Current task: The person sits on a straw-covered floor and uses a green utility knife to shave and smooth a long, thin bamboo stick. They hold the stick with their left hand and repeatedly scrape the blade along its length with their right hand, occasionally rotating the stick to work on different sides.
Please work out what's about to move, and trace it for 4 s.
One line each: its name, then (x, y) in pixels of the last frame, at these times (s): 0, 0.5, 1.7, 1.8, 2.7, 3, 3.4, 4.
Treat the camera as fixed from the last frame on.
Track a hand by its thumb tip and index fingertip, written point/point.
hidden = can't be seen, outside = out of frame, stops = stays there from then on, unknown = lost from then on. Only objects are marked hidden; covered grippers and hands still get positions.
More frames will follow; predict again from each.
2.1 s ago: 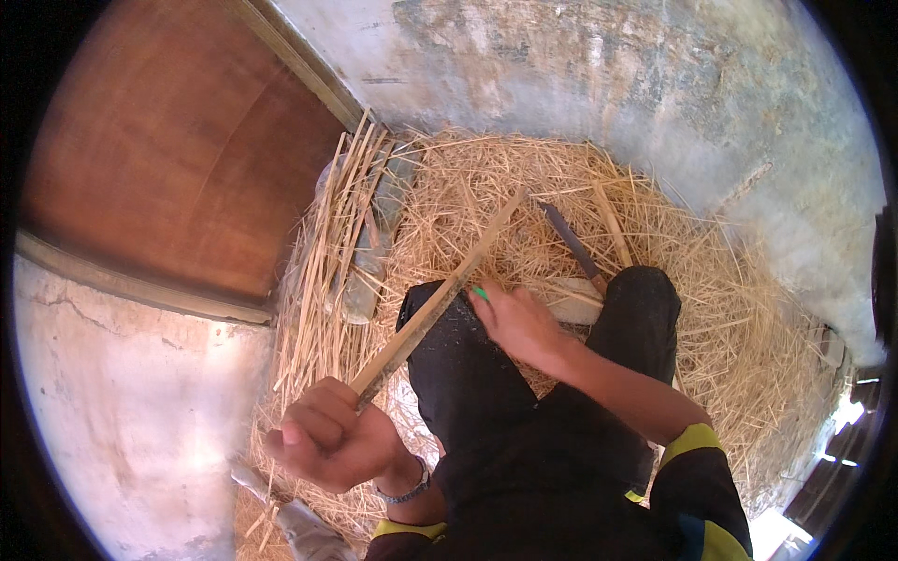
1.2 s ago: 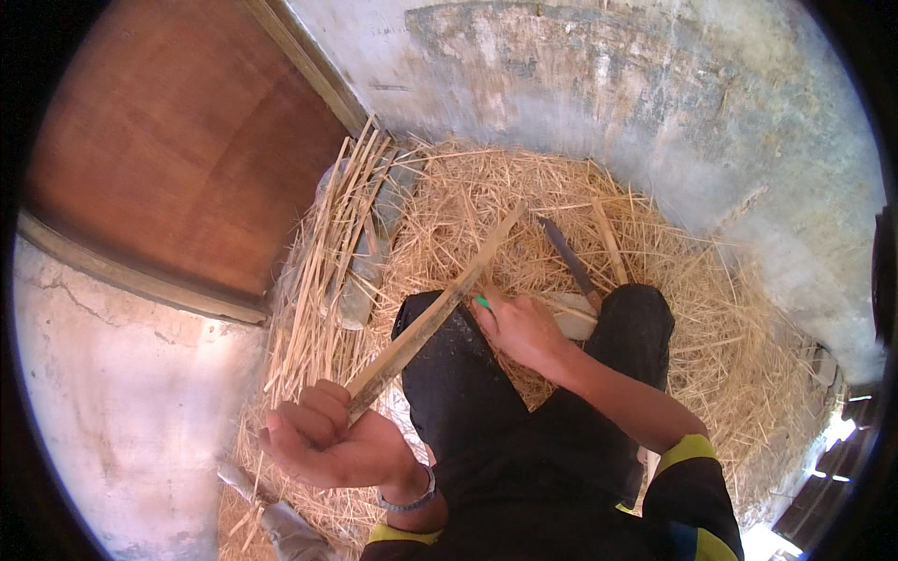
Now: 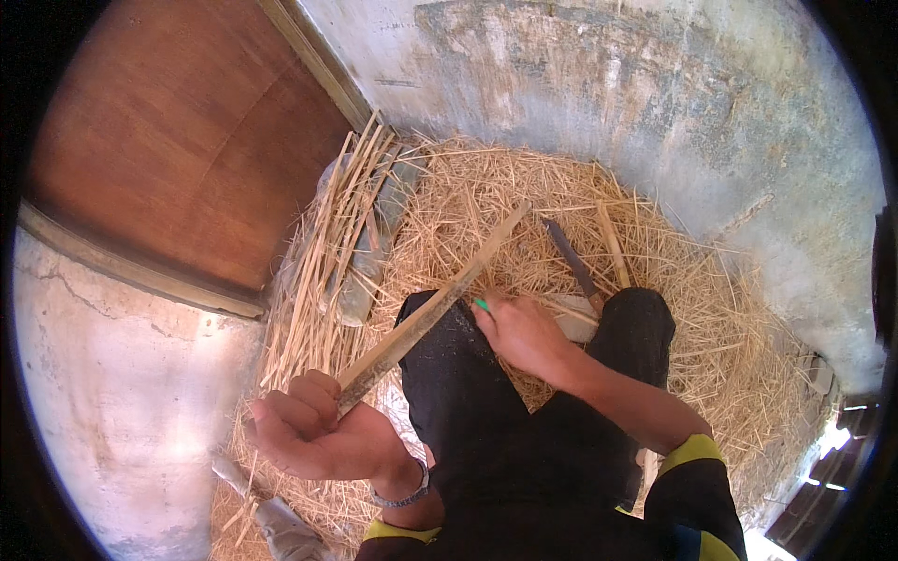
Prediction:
long thin bamboo stick: (441, 302) (443, 298) (464, 289) (450, 291) (450, 296) (440, 296) (435, 295) (442, 305)
green utility knife: (481, 303) (485, 296) (493, 295) (474, 302) (491, 283) (471, 301) (484, 287) (466, 306)
left hand: (255, 399)/(299, 433) (255, 398)/(300, 432) (268, 410)/(297, 436) (250, 400)/(281, 423) (281, 420)/(296, 441) (252, 395)/(281, 423) (260, 395)/(284, 420) (318, 458)/(315, 462)
right hand: (471, 309)/(486, 302) (471, 314)/(484, 304) (474, 314)/(486, 306) (471, 315)/(485, 307) (485, 295)/(497, 290) (475, 303)/(488, 302) (497, 293)/(508, 292) (481, 302)/(493, 297)

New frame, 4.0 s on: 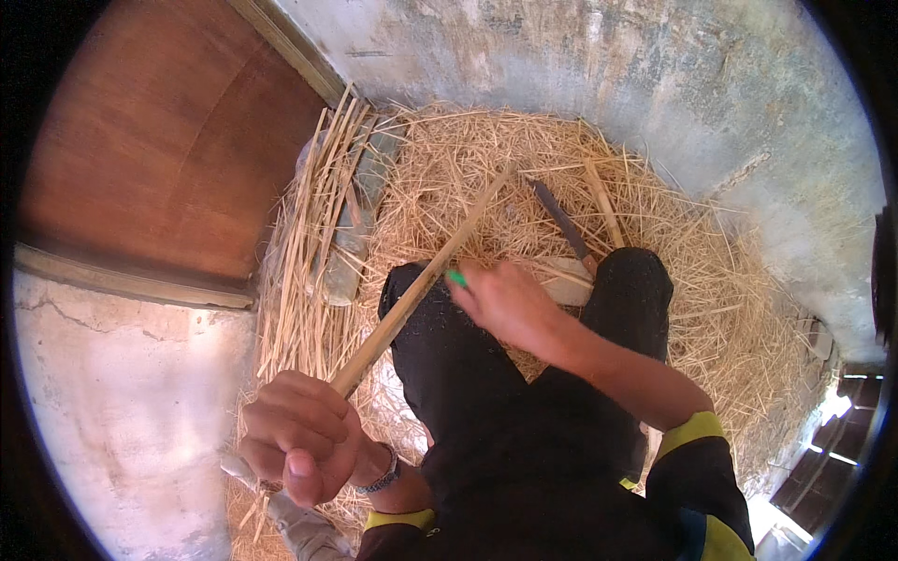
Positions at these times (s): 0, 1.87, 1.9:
long thin bamboo stick: (424, 280) (420, 258) (416, 254)
green utility knife: (456, 278) (489, 227) (491, 225)
left hand: (299, 461)/(301, 462) (271, 392)/(274, 416) (271, 394)/(274, 417)
right hand: (471, 273)/(484, 267) (487, 227)/(494, 229) (487, 225)/(493, 229)

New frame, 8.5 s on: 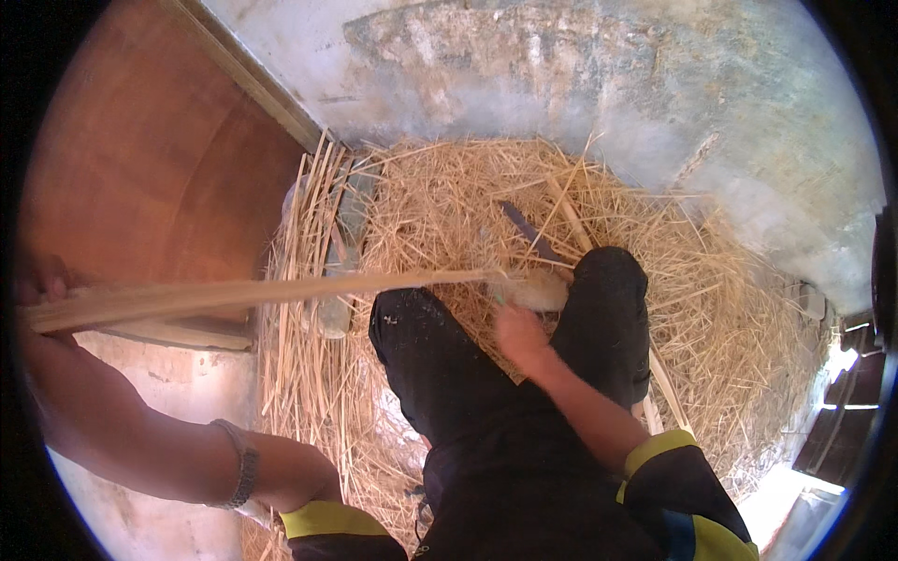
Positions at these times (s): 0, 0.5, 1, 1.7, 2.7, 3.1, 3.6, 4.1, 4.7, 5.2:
long thin bamboo stick: (274, 290) (279, 283) (288, 275) (281, 287) (421, 223) (414, 274) (413, 296) (448, 295) (421, 293) (408, 304)
green utility knife: (500, 299) (502, 297) (475, 294) (508, 304) (473, 316) (432, 381) (465, 295) (510, 312) (533, 306) (466, 350)
right hand: (487, 312)/(495, 303) (488, 315)/(496, 306) (476, 314)/(485, 307) (507, 318)/(513, 317) (465, 332)/(465, 299) (434, 403)/(452, 386) (466, 328)/(475, 317) (513, 308)/(509, 324) (546, 297)/(525, 325) (471, 363)/(468, 357)

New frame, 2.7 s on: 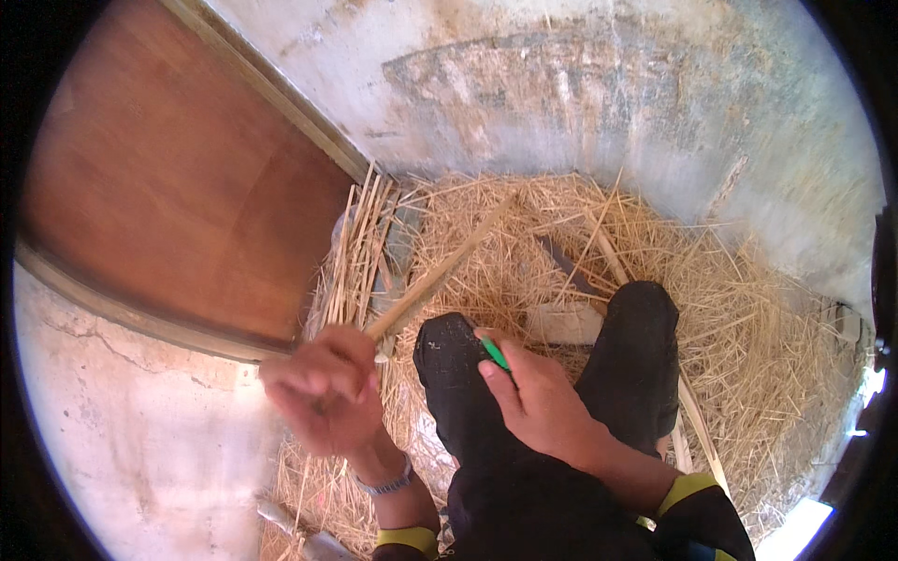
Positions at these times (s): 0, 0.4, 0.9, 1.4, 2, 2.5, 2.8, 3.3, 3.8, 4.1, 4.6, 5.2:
long thin bamboo stick: (438, 275) (435, 316) (436, 334) (469, 334) (443, 331) (434, 340) (418, 326) (401, 338) (416, 335) (420, 328) (424, 350) (433, 339)
green utility knife: (494, 352) (453, 408) (497, 329) (532, 347) (555, 342) (485, 382) (446, 404) (453, 367) (444, 384) (454, 372) (484, 334) (456, 403)
left hand: (256, 392)/(323, 383) (360, 515)/(386, 501) (363, 491)/(394, 489) (504, 531)/(466, 523) (312, 532)/(369, 519) (268, 497)/(331, 508) (290, 470)/(348, 471) (289, 452)/(344, 447) (293, 447)/(352, 450) (290, 443)/(350, 447) (275, 514)/(316, 503) (387, 474)/(409, 464)
right hand: (485, 367)/(488, 336) (452, 428)/(471, 414) (496, 361)/(505, 350) (534, 344)/(533, 359) (566, 334)/(549, 360) (487, 395)/(489, 388) (449, 423)/(467, 413) (448, 394)/(471, 384) (448, 391)/(467, 382) (452, 383)/(477, 375) (481, 346)/(502, 340) (455, 420)/(478, 405)

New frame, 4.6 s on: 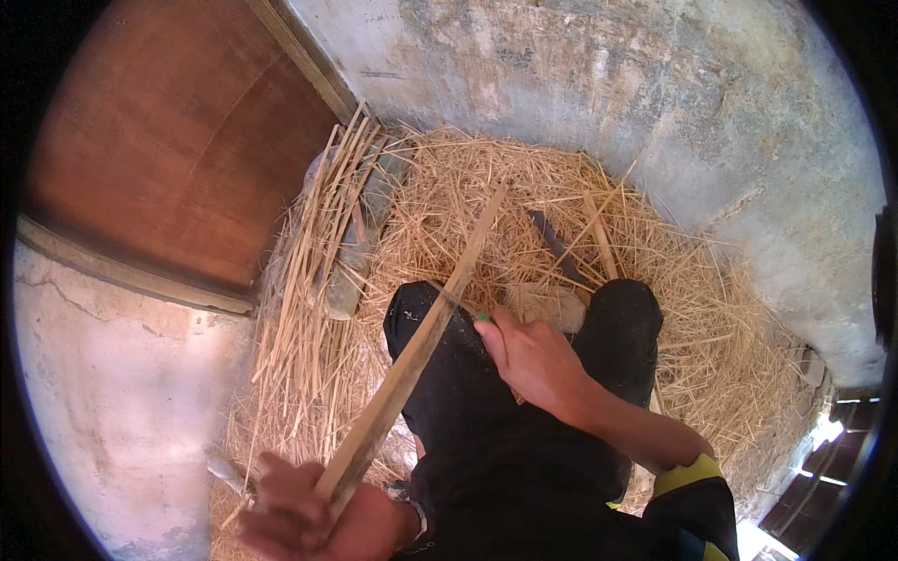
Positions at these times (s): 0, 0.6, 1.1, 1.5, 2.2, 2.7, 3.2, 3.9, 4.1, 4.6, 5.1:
long thin bamboo stick: (424, 339) (443, 332) (427, 325) (435, 307) (440, 305) (442, 301) (436, 299) (448, 291) (445, 290) (431, 289) (425, 290)
green utility knife: (481, 318) (449, 400) (455, 387) (437, 384) (451, 352) (467, 329) (451, 342) (495, 277) (464, 307) (458, 312) (477, 290)
left hand: (244, 538)/(291, 526) (384, 507)/(400, 480) (289, 490)/(351, 496) (271, 518)/(345, 490) (302, 494)/(352, 484) (314, 511)/(357, 487) (316, 501)/(358, 484) (347, 508)/(374, 484) (339, 502)/(368, 483) (314, 479)/(351, 480) (300, 467)/(347, 474)
right hand: (478, 333)/(500, 327) (447, 420)/(474, 404) (451, 407)/(477, 395) (434, 402)/(460, 386) (450, 363)/(476, 354) (467, 350)/(493, 343) (449, 355)/(471, 341) (489, 288)/(509, 283) (470, 314)/(486, 306) (452, 328)/(474, 322) (466, 313)/(484, 309)

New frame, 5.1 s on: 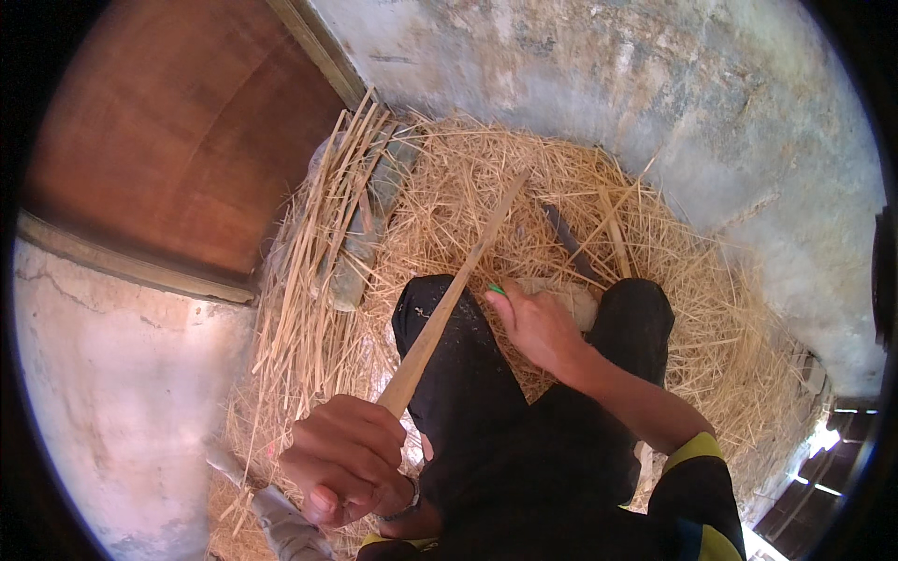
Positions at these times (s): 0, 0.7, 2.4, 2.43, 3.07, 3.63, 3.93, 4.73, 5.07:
long thin bamboo stick: (452, 295) (453, 294) (435, 327) (435, 327) (453, 320) (446, 316) (461, 326) (457, 314) (467, 321)
green utility knife: (495, 289) (472, 310) (445, 375) (445, 374) (490, 336) (456, 357) (515, 307) (466, 322) (461, 370)
left hand: (317, 497)/(364, 495) (299, 491)/(355, 502) (264, 457)/(330, 476) (267, 458)/(333, 478) (319, 497)/(375, 499) (307, 475)/(362, 484) (322, 481)/(378, 488) (287, 462)/(338, 473) (367, 511)/(387, 496)
right hand: (484, 313)/(502, 308) (474, 321)/(492, 312) (449, 396)/(471, 376) (449, 396)/(471, 376) (479, 380)/(506, 368) (468, 382)/(492, 373) (507, 336)/(526, 328) (480, 332)/(496, 321) (470, 381)/(488, 364)

